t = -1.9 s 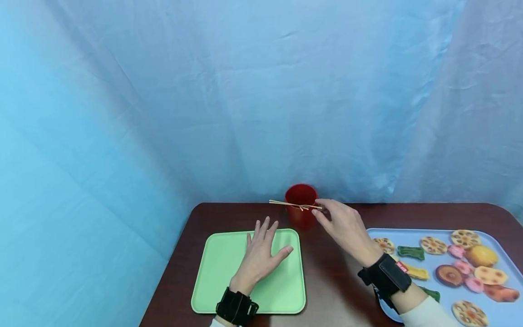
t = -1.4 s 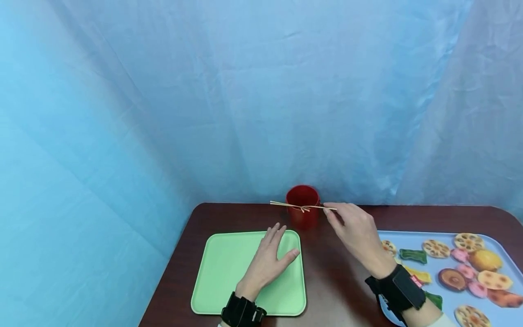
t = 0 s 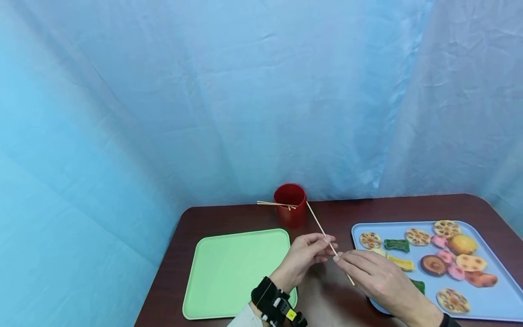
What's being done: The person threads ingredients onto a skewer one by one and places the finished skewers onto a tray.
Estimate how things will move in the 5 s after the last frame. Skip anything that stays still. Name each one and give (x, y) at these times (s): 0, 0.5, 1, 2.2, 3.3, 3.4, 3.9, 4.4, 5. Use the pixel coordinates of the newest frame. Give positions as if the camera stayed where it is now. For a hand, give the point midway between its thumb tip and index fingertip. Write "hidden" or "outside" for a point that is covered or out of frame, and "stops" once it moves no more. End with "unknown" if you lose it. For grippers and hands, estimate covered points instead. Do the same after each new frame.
wooden skewer: (330, 243) (326, 242) (327, 244) (328, 248) (316, 251) (316, 251) (314, 248) (312, 246) (311, 251)
lotus root slice: hidden hidden hidden (383, 272) (381, 273) (381, 273) (382, 272) (378, 257) (365, 239)
left hand: (334, 237) (333, 240) (331, 255) (322, 257) (309, 258) (308, 257) (305, 256) stops
right hand: (342, 266) (342, 264) (341, 231) (367, 245) (382, 273) (382, 273) (377, 271) (371, 257) (364, 233)

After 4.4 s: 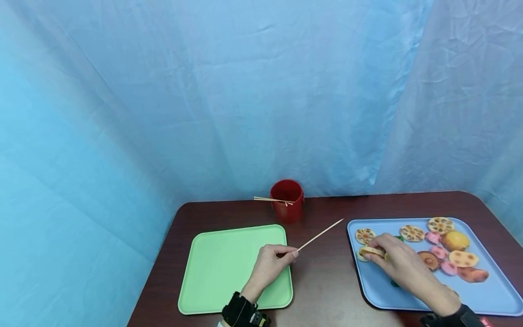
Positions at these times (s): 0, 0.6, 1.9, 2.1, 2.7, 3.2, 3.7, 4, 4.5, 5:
wooden skewer: (308, 243) (307, 247) (313, 248) (313, 249) (317, 249) (320, 247) (323, 246) (327, 244) (330, 236) (330, 237)
lotus root slice: (373, 253) (361, 235) (359, 228) (357, 229) (352, 232) (347, 232) (349, 230) (343, 232) (328, 239) (326, 241)
left hand: (300, 252) (298, 255) (300, 257) (300, 258) (302, 258) (306, 257) (310, 257) (314, 256) (320, 250) (320, 250)
right hand: (366, 253) (359, 229) (360, 221) (358, 223) (353, 223) (347, 225) (348, 223) (344, 226) (328, 233) (324, 235)

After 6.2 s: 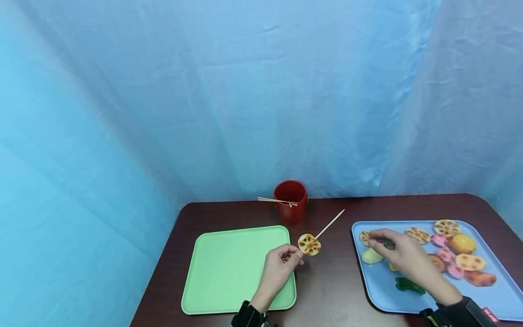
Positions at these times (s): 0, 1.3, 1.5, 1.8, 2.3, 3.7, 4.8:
wooden skewer: (313, 241) (312, 243) (312, 243) (312, 244) (312, 244) (317, 251) (322, 257)
lotus root slice: (309, 244) (308, 248) (308, 249) (308, 250) (308, 250) (312, 256) (316, 261)
pale green vegetable wedge: (372, 256) (371, 255) (370, 255) (373, 257) (376, 253) (373, 229) (363, 229)
left hand: (304, 253) (302, 256) (303, 256) (302, 257) (302, 257) (306, 264) (309, 269)
right hand: (368, 239) (369, 253) (369, 254) (371, 255) (374, 253) (373, 223) (366, 221)

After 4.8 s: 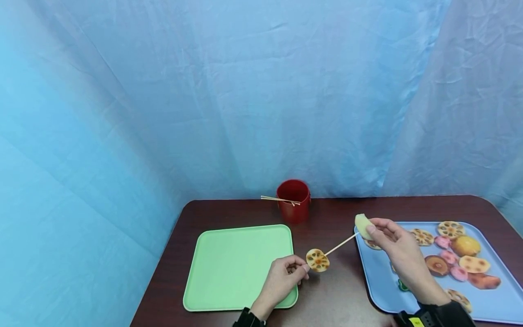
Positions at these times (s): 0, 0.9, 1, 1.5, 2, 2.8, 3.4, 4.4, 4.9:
wooden skewer: (324, 256) (327, 253) (328, 251) (329, 250) (332, 248) (332, 249) (326, 247) stops
lotus root slice: (318, 261) (321, 258) (321, 257) (323, 254) (325, 252) (325, 254) (320, 253) stops
pale green vegetable wedge: (364, 227) (350, 234) (349, 234) (342, 238) (339, 240) (338, 242) (334, 241) stops
left hand: (311, 268) (313, 266) (314, 265) (316, 262) (318, 260) (318, 262) (313, 260) stops
right hand: (368, 221) (355, 229) (354, 229) (347, 233) (342, 236) (341, 240) (367, 230) (374, 233) (374, 238)

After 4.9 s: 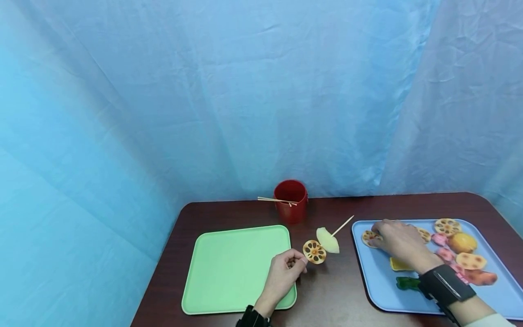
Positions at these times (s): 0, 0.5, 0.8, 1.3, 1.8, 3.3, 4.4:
lotus root slice: (371, 239) (371, 239) (371, 241) (371, 242) (372, 226) (364, 216) (349, 230)
right hand: (371, 237) (370, 238) (370, 239) (369, 241) (372, 222) (366, 210) (350, 222)

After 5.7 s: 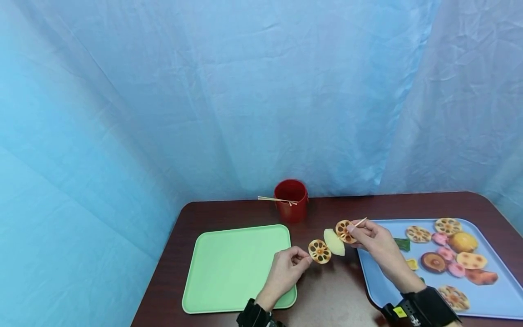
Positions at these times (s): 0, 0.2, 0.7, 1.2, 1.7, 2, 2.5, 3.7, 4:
wooden skewer: (328, 247) (319, 247) (288, 248) (254, 249) (223, 255) (212, 261) (204, 264) stops
lotus root slice: (320, 252) (311, 252) (281, 253) (250, 254) (220, 261) (210, 267) (203, 268) stops
pale green vegetable wedge: (334, 243) (325, 243) (295, 243) (260, 242) (227, 246) (215, 252) (206, 254) stops
lotus root slice: (346, 232) (339, 234) (307, 234) (268, 229) (231, 233) (217, 239) (208, 241) stops
left hand: (312, 259) (303, 257) (275, 259) (246, 263) (221, 271) (211, 278) (204, 280) (261, 239) (274, 240)
right hand: (348, 224) (351, 222) (356, 221) (357, 223) (357, 223) (357, 224) (356, 225) (335, 225) (317, 215)

